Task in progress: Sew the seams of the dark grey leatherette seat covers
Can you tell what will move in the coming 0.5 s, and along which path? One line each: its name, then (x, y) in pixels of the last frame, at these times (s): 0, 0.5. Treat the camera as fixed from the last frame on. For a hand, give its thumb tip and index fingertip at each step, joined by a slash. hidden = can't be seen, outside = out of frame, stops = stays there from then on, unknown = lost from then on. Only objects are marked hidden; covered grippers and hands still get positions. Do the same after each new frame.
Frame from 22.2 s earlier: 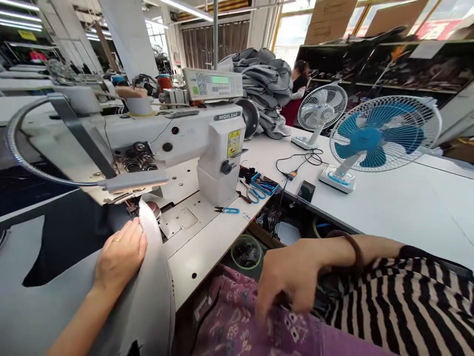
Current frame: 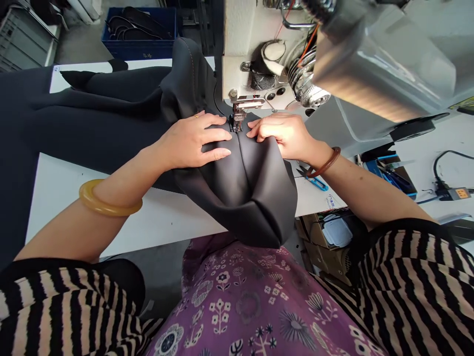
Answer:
left hand: (227, 150)/(230, 139) (222, 132)/(225, 128)

